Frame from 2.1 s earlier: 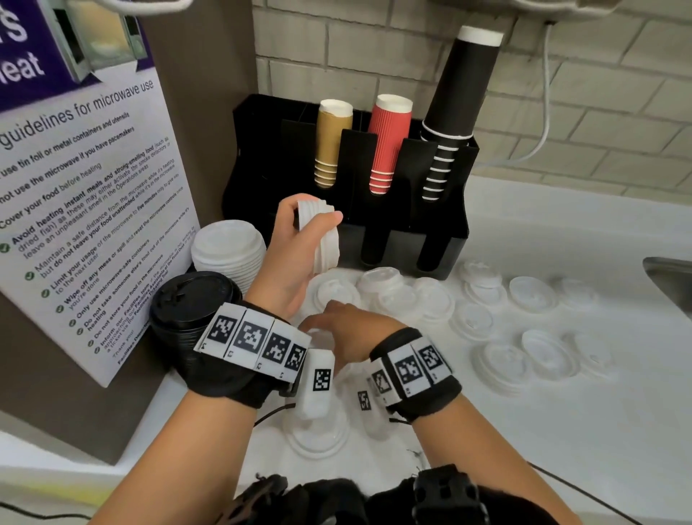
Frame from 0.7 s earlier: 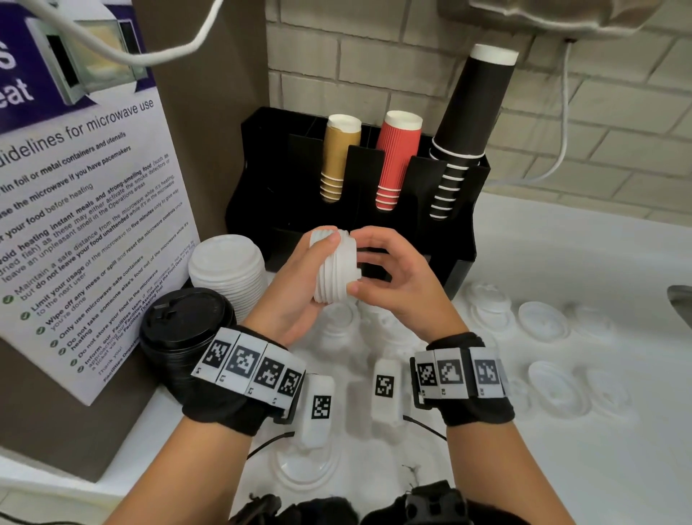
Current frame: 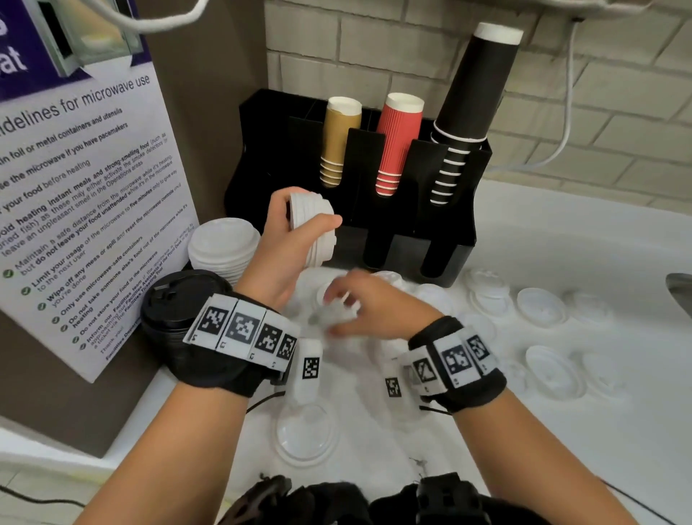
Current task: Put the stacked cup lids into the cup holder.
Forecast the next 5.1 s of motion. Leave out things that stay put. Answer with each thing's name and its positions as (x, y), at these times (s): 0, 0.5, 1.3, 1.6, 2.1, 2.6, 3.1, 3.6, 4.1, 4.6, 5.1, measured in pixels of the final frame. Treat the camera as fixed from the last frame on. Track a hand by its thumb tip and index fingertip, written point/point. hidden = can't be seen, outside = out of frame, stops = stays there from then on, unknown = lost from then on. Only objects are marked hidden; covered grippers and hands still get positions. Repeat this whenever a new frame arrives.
stack of small white lids: (313, 228) (301, 220) (350, 268) (350, 268) (309, 246) (305, 247) (359, 262) (358, 261) (341, 254) (357, 266) (379, 275)
small white lid: (305, 434) (309, 417) (374, 269) (371, 269) hidden hidden hidden hidden hidden hidden hidden
small white lid: (330, 294) (330, 294) (330, 294) (330, 294) (330, 294) (340, 280) (389, 262) (388, 260) hidden hidden hidden
small white lid: (395, 309) (395, 309) (395, 309) (395, 309) (395, 309) (395, 309) (395, 309) (395, 309) (391, 305) (414, 262) (415, 275)
left hand: (337, 214)/(314, 193) (323, 201)/(300, 181) (364, 242)/(362, 229) (363, 240)/(363, 233) (325, 224)/(311, 211) (323, 225)/(310, 211) (377, 243)/(365, 225) (387, 240)/(368, 224) (360, 242)/(340, 220) (378, 251)/(359, 229) (397, 260)/(386, 236)
right hand: (322, 334)/(322, 299) (323, 426)/(282, 372) (371, 292)/(373, 240) (366, 291)/(370, 238) (341, 277)/(338, 260) (330, 294)/(320, 259) (379, 273)/(378, 233) (377, 272)/(376, 230) (381, 330)/(388, 282) (412, 271)/(417, 231) (403, 288)/(403, 246)

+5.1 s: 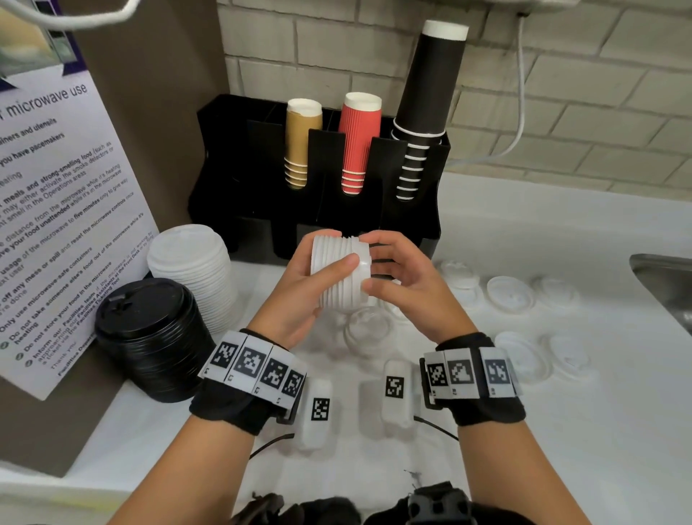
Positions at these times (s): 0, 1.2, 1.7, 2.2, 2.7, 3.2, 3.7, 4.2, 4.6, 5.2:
stack of small white lids: (337, 272) (294, 260) (323, 257) (331, 260) (309, 256) (311, 263) (326, 268) (324, 265) (315, 265) (294, 258)
small white lid: hidden (339, 289) (357, 257) (358, 259) hidden hidden hidden hidden hidden hidden
small white lid: hidden hidden (370, 326) (370, 326) (369, 321) (370, 284) (358, 263) (354, 262) (344, 261) hidden
small white lid: hidden hidden (354, 301) (354, 301) (354, 301) (354, 301) (354, 301) (354, 301) (354, 301) (343, 293)
left hand: (352, 256)/(343, 233) (309, 249)/(288, 224) (342, 249)/(318, 223) (349, 255)/(330, 224) (327, 250)/(299, 221) (327, 255)/(303, 229) (353, 263)/(324, 232) (339, 259)/(319, 230) (338, 272)/(316, 229) (312, 258)/(282, 224)
right hand: (361, 283)/(359, 241) (343, 307)/(326, 272) (348, 272)/(355, 234) (349, 274)/(352, 229) (363, 352)/(357, 298) (364, 303)/(367, 261) (352, 285)/(355, 238) (345, 284)/(349, 232) (337, 285)/(337, 231) (350, 313)/(334, 279)

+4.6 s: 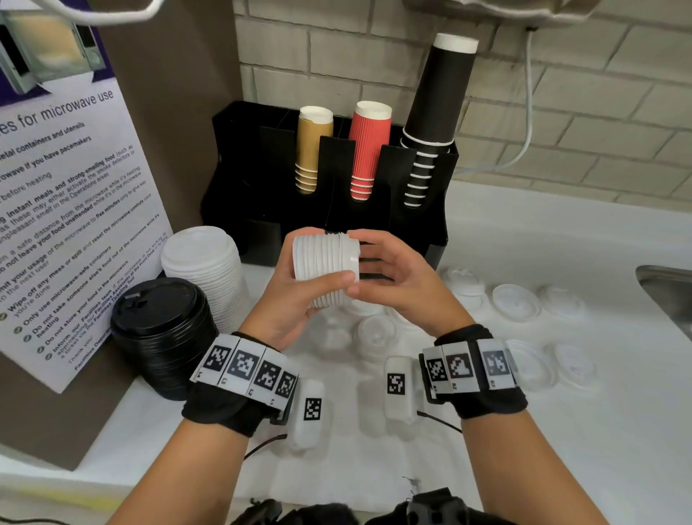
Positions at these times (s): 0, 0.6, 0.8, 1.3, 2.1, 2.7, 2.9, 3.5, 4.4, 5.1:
stack of small white lids: (325, 268) (305, 261) (302, 260) (336, 263) (335, 264) (318, 264) (324, 266) (342, 272) (333, 331) (327, 332)
small white lid: (362, 307) (351, 296) (353, 273) (371, 260) hidden hidden hidden hidden hidden hidden
small white lid: hidden hidden (404, 306) (404, 306) (404, 306) (377, 321) (385, 280) (377, 271) hidden hidden
left hand: (349, 275)/(327, 233) (324, 261)/(293, 228) (321, 261)/(292, 229) (356, 267)/(331, 232) (354, 263)/(328, 233) (335, 262)/(306, 233) (342, 265)/(314, 234) (358, 274)/(337, 239) (315, 308)/(329, 319) (337, 344)/(321, 288)
right hand: (347, 288)/(347, 235) (357, 317)/(341, 283) (350, 280)/(346, 256) (372, 267)/(369, 233) (365, 273)/(365, 232) (376, 342)/(364, 300) (383, 291)/(381, 253) (374, 281)/(371, 242) (326, 327)/(336, 299) (379, 367)/(356, 323)

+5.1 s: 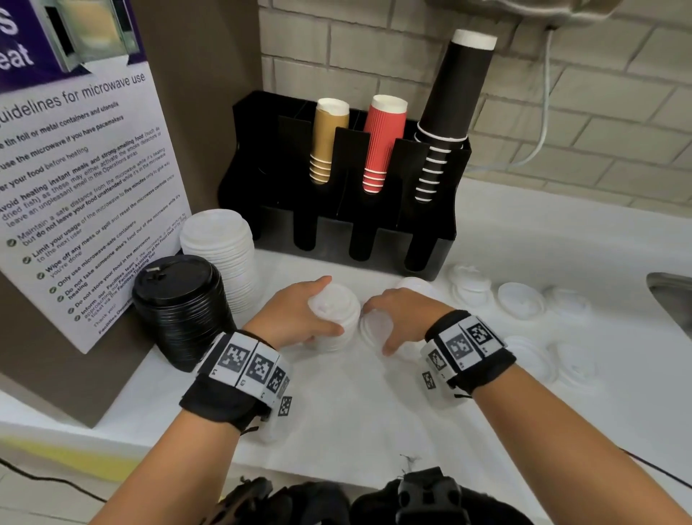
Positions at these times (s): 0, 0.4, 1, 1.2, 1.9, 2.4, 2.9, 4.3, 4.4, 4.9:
stack of small white lids: (333, 316) (333, 313) (333, 317) (332, 317) (374, 317) (373, 318) (373, 316) (375, 316) (377, 315) (380, 310)
small white lid: (377, 328) (376, 297) (334, 299) (333, 299) hidden hidden hidden hidden hidden hidden
small white lid: (416, 288) (416, 288) (416, 288) (416, 288) (410, 297) (393, 289) (379, 297) hidden hidden hidden
small white lid: hidden hidden hidden hidden (444, 326) (444, 326) hidden (390, 285) (387, 290) (383, 292)
left hand: (343, 328)/(329, 275) (338, 332)/(325, 268) (336, 333)/(295, 240) (335, 334)/(302, 246) (376, 335)/(371, 294) (377, 336)/(371, 286) (377, 337)/(351, 253) (382, 328)/(362, 253) (383, 327)/(360, 247) (383, 327)/(379, 283)
right hand: (382, 354)/(362, 311) (371, 304)/(373, 275) (327, 316)/(319, 281) (325, 320)/(316, 283) (411, 322)/(399, 280) (392, 303)/(382, 268) (371, 317)/(361, 279) (391, 299)/(388, 264) (388, 306)/(385, 271) (374, 318)/(368, 277)

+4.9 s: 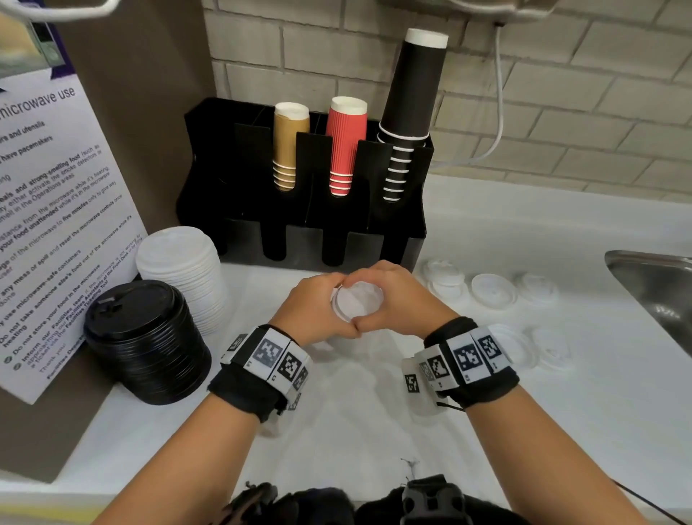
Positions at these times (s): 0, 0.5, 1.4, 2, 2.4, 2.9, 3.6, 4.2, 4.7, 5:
stack of small white lids: (357, 316) (367, 317) (377, 313) (384, 318) (387, 317) (405, 316) (410, 320) (412, 318) (418, 313) (418, 314)
small white lid: hidden (434, 314) (395, 295) (389, 297) (395, 301) hidden hidden hidden hidden hidden
small white lid: hidden hidden hidden hidden hidden (459, 353) (430, 301) (420, 300) (423, 295) hidden
large white lid: (512, 345) (512, 345) (512, 345) (512, 345) (512, 345) (512, 345) (512, 345) (512, 345) (512, 345) (480, 353)
left hand: (361, 334)/(354, 289) (372, 331)/(364, 296) (393, 331)/(382, 282) (388, 334)/(381, 296) (393, 335)/(402, 297) (407, 333)/(409, 295) (424, 337)/(413, 285) (425, 334)/(406, 278) (429, 328)/(429, 288) (427, 329)/(428, 289)
right hand: (351, 326)/(342, 284) (425, 324)/(421, 293) (386, 301)/(390, 276) (373, 308)/(376, 279) (378, 318)/(385, 294) (462, 389)/(444, 329) (419, 321)/(424, 278) (409, 318)/(401, 280) (439, 306)/(435, 280) (465, 385)/(451, 336)

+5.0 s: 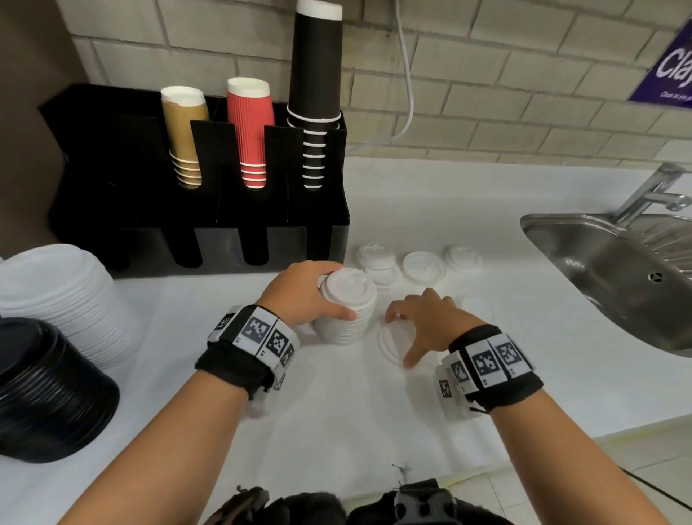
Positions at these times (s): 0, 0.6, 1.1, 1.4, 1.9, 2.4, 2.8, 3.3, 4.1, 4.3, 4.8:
small white lid: hidden hidden (400, 331) (395, 274) (356, 284) (348, 284) (349, 284) hidden hidden hidden hidden
small white lid: hidden hidden hidden hidden hidden hidden hidden (416, 283) (351, 281) stops
left hand: (357, 318)/(354, 277) (357, 318)/(349, 273) (357, 318)/(350, 274) (358, 319)/(348, 275) (359, 319)/(352, 280) (353, 320)/(340, 270) (359, 317)/(354, 282) (358, 317)/(352, 283) (356, 318)/(316, 233) (357, 316)/(328, 245) (359, 317)/(355, 276)
right hand: (401, 367)/(385, 319) (400, 297)/(401, 276) (397, 344)/(390, 322) (402, 278)/(404, 248) (348, 296)/(354, 273) (337, 302)/(331, 273) (371, 282)/(367, 266) (409, 310)/(396, 266) (349, 299)/(342, 271) (347, 300)/(337, 273) (387, 291)/(390, 267)

